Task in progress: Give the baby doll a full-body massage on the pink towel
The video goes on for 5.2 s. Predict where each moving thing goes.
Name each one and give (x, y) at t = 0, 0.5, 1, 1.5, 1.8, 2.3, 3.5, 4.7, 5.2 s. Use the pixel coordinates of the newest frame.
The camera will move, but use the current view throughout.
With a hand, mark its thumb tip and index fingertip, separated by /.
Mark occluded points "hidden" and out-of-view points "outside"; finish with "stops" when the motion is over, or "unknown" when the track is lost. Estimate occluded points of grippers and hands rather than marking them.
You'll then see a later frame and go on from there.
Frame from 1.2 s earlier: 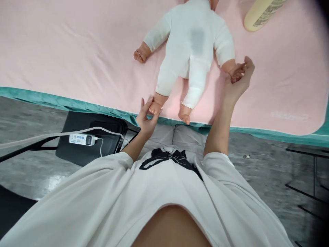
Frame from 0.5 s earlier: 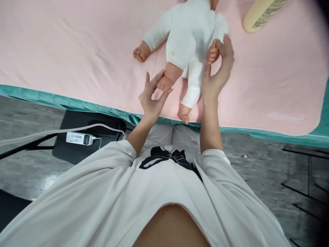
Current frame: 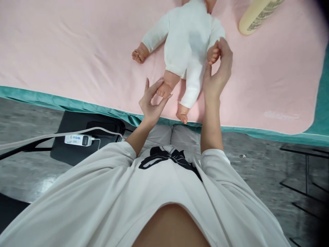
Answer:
left hand: (171, 96)/(161, 80) (163, 115)/(156, 108) (158, 123)/(156, 108) (147, 50)/(131, 37) (143, 61)/(129, 47) (139, 31)/(126, 17) (185, 35)/(187, 11) unknown
right hand: (211, 58)/(222, 36) (227, 72)/(243, 56) (226, 94)/(233, 82) (177, 119)/(196, 105) (174, 116)/(192, 105) (200, 115)/(214, 107) (213, 78)/(238, 58) (188, 119)/(201, 106) (203, 108)/(221, 95)

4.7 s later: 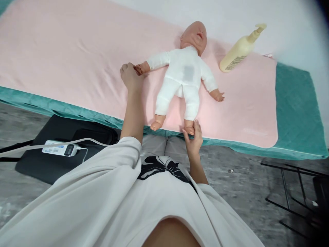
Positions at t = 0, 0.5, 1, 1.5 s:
right hand: (183, 130)/(194, 120) (197, 122)/(211, 112) (204, 102)/(217, 90) (206, 105)/(220, 94)

